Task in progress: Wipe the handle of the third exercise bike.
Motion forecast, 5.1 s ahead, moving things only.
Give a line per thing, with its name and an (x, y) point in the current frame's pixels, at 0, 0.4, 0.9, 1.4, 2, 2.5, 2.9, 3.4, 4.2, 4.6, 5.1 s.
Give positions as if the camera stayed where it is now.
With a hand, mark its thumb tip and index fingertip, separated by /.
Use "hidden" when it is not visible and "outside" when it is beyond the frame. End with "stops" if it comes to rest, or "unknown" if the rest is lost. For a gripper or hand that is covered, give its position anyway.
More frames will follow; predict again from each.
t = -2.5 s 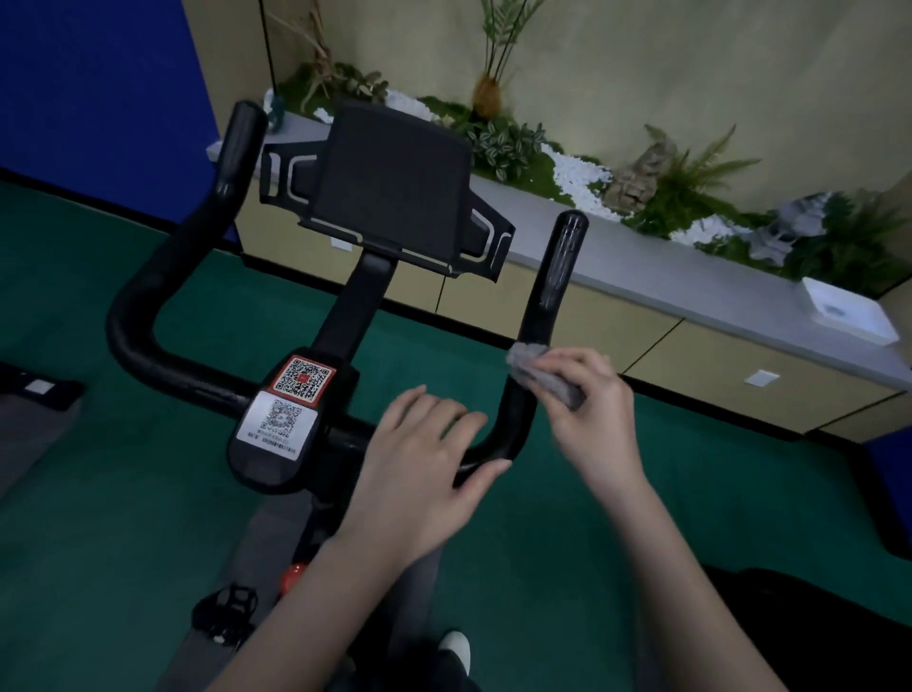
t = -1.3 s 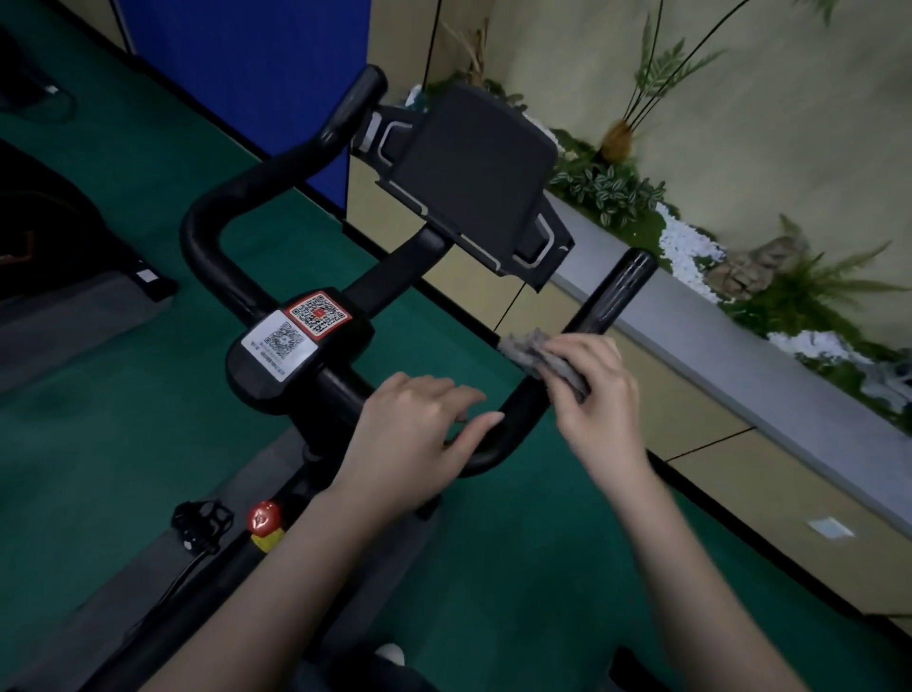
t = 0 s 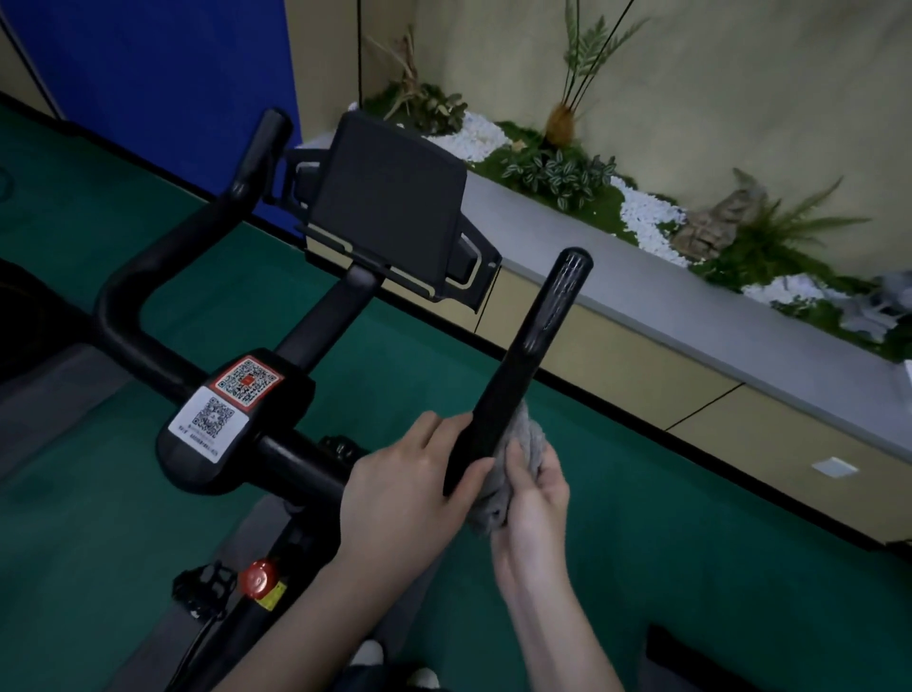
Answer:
gray cleaning cloth: (507, 468) (542, 384) (548, 343) (504, 318) (494, 338) (526, 298) (547, 253) (595, 268) (540, 402) (582, 398) (710, 438)
left hand: (490, 457)/(470, 422) (492, 450)/(468, 422) (517, 397)/(501, 355) (518, 401)/(505, 360) (520, 399)/(500, 359) (544, 361)/(517, 331) (537, 354)/(521, 322) (535, 355)/(519, 323) (532, 359)/(523, 328) (542, 353)/(519, 321) (633, 421)/(623, 384)
right hand: (511, 444)/(503, 427) (538, 381)/(544, 365) (555, 366)/(547, 330) (531, 319)/(501, 309) (497, 336)/(501, 346) (544, 289)/(515, 291) (573, 262)/(548, 241) (601, 250)/(594, 230) (531, 368)/(517, 344) (589, 383)/(579, 363) (721, 424)/(720, 410)

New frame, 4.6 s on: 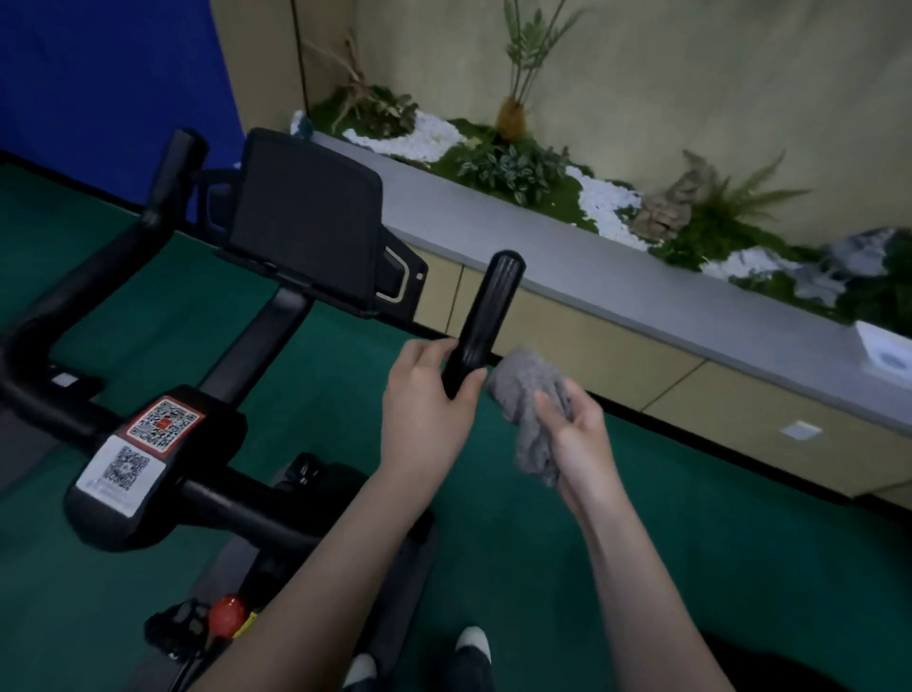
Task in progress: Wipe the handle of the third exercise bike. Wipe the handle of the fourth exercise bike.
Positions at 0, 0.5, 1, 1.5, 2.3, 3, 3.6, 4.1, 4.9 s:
gray cleaning cloth: (527, 404) (655, 432) (894, 507) (831, 391) (630, 233) (512, 170) (374, 143) (265, 103) (41, 100)
left hand: (480, 364)/(456, 332) (578, 423)/(566, 386) (739, 495)/(699, 445) (697, 394)/(662, 365) (572, 273)/(538, 266) (495, 217)/(463, 218) (369, 197)/(336, 208) (280, 152)/(250, 166) (79, 166)/(46, 191)
right hand: (533, 388)/(522, 369) (665, 416)/(661, 403) (904, 495)/(901, 488) (837, 384)/(840, 373) (631, 226)/(628, 223) (512, 161)/(503, 158) (372, 138)/(364, 136) (261, 95)/(252, 97) (37, 97)/(22, 93)

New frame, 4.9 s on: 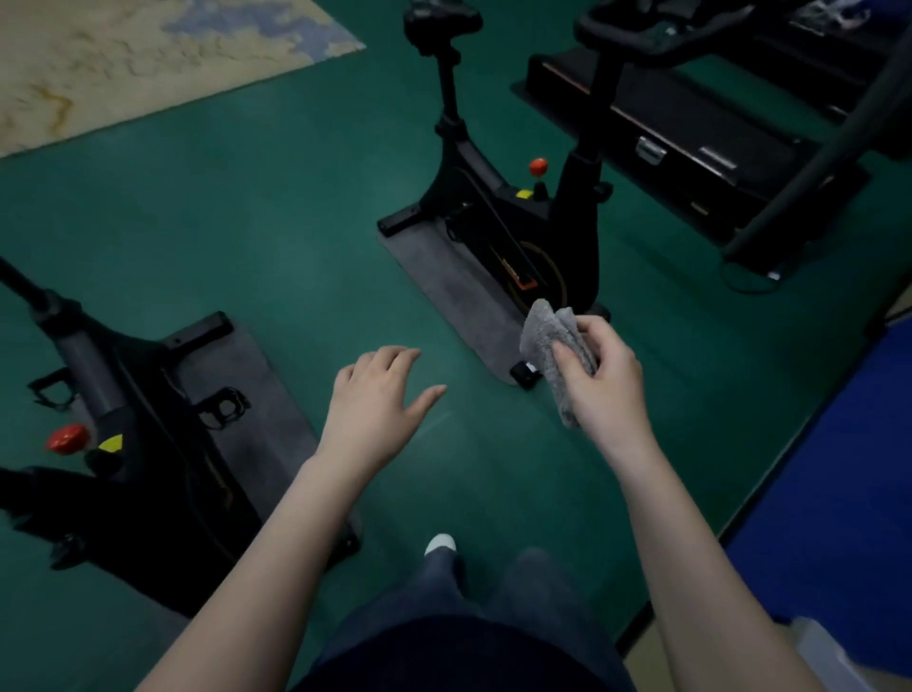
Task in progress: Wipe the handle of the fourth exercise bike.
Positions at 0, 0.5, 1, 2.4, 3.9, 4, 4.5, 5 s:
gray cleaning cloth: (551, 350) (467, 245) (437, 179) (63, 100) outside outside outside outside
left hand: (440, 383)/(413, 349) (381, 320)/(340, 306) (374, 273)/(327, 277) (134, 191)/(106, 234) (11, 315)/(44, 379) outside/(39, 377) outside outside
right hand: (555, 345)/(553, 329) (470, 249)/(461, 232) (437, 182)/(429, 169) (66, 108)/(54, 96) outside outside outside outside

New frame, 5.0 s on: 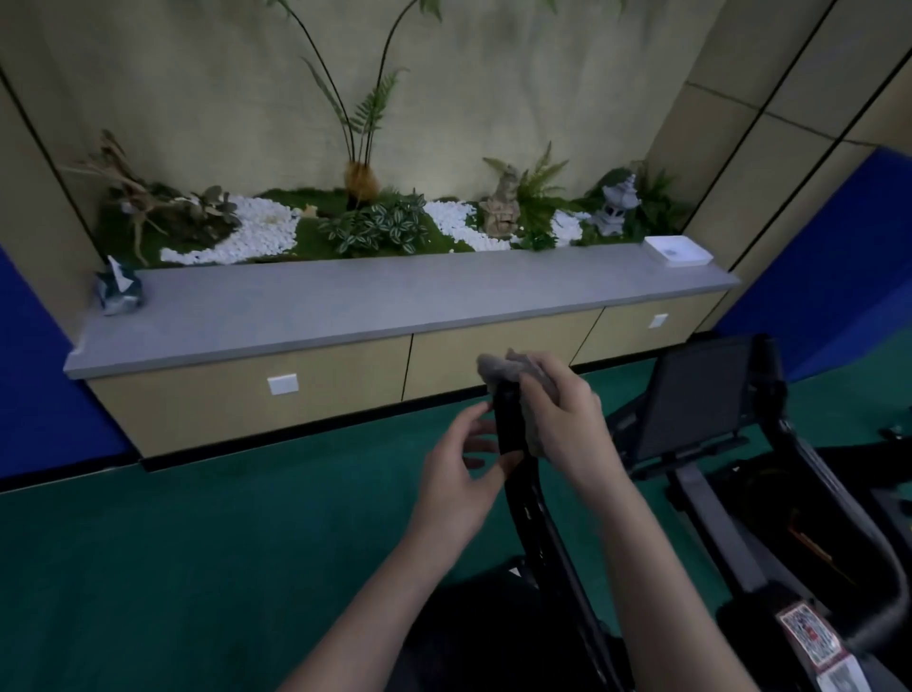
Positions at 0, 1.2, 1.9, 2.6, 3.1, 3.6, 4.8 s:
gray cleaning cloth: (516, 374) (531, 383) (492, 454) (482, 459) (509, 370) (538, 459) (542, 510)
left hand: (519, 454)/(503, 403) (518, 466)/(509, 439) (524, 504)/(510, 484) (522, 500)/(512, 486) (513, 473)/(507, 458) (509, 478)/(507, 466) (512, 448)/(514, 435)
right hand: (523, 376)/(503, 361) (534, 397)/(523, 372) (481, 475)/(478, 463) (481, 454)/(479, 457) (509, 349)/(505, 367) (531, 420)/(505, 422) (519, 517)/(523, 506)

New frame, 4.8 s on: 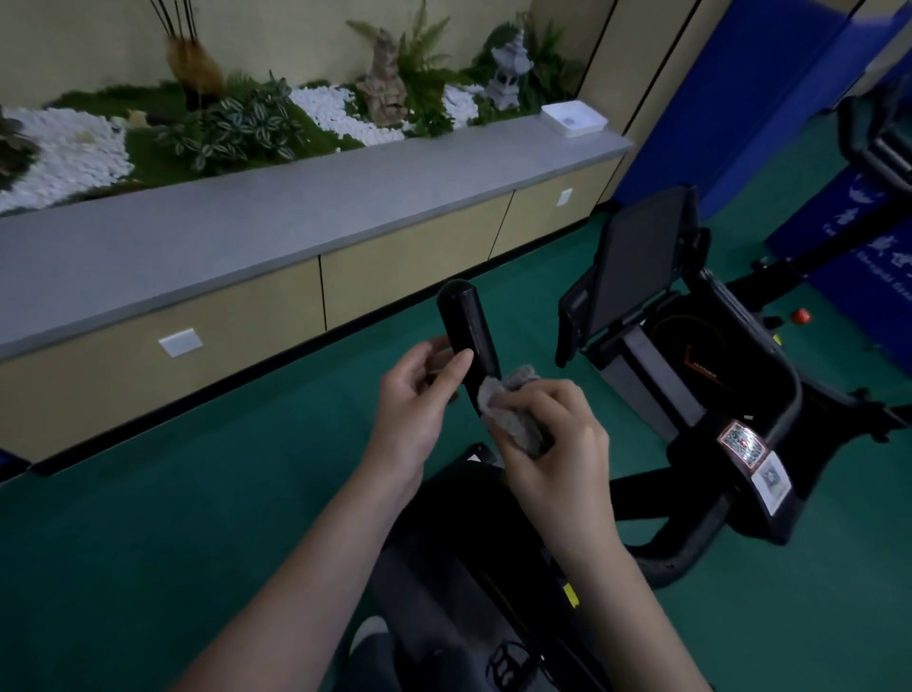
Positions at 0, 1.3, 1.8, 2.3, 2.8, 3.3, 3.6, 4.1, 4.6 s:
gray cleaning cloth: (513, 407) (542, 443) (551, 419) (578, 447) (589, 480) (603, 528) (544, 488) (513, 464) (455, 466)
left hand: (469, 353)/(469, 339) (488, 420)/(478, 397) (495, 427)/(484, 399) (532, 401)/(527, 376) (518, 403)/(503, 394) (518, 399)/(502, 391) (519, 396)/(504, 388) (506, 393)/(503, 389) (506, 392)/(504, 390)
right hand: (491, 420)/(493, 408) (531, 413)/(502, 416) (543, 424)/(523, 403) (576, 451)/(571, 430) (590, 495)/(597, 477) (572, 537)/(605, 523) (530, 481)/(550, 478) (499, 467)/(517, 460) (479, 434)/(485, 424)

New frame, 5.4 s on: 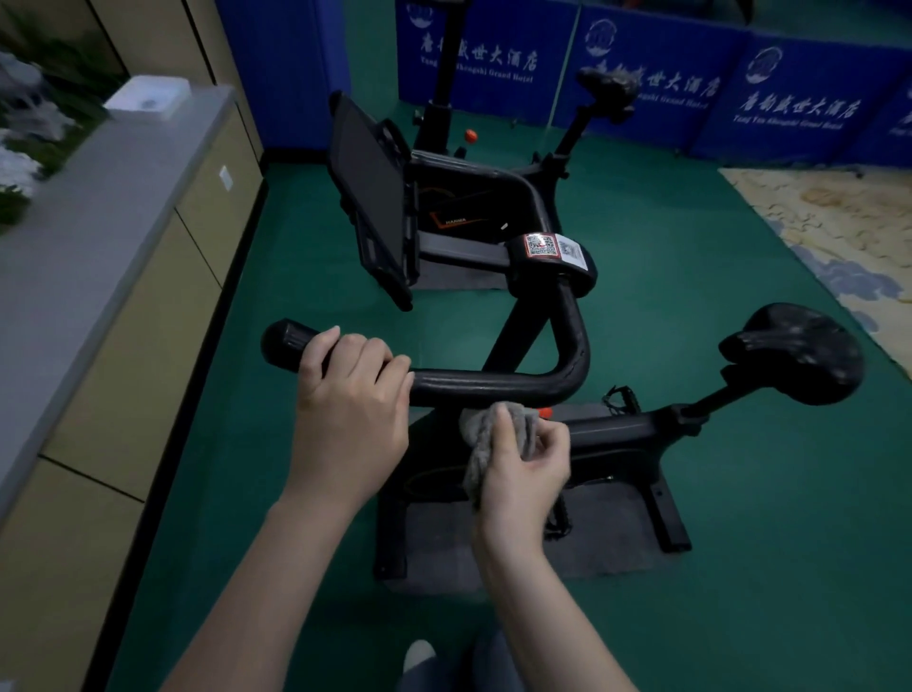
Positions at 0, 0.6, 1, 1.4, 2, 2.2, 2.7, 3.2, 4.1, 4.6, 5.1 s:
gray cleaning cloth: (492, 442) (518, 439) (514, 451) (516, 444) (588, 396) (602, 369) (567, 359) (520, 354) (565, 326) (574, 313) (580, 294)
left hand: (396, 367)/(390, 367) (454, 368)/(442, 366) (486, 386)/(465, 369) (486, 387)/(464, 369) (485, 386)/(463, 369) (484, 387)/(463, 370) (484, 386)/(464, 371) (489, 387)/(466, 373) (549, 368)/(525, 379) (547, 366)/(527, 379) (570, 358)/(552, 373)
right hand: (501, 407)/(516, 429) (520, 409)/(539, 426) (522, 424)/(529, 413) (519, 420)/(520, 394) (576, 395)/(580, 390) (587, 372)/(592, 362) (558, 363)/(557, 353) (518, 363)/(506, 361) (574, 327)/(562, 318) (583, 329)/(575, 312) (581, 308)/(579, 288)

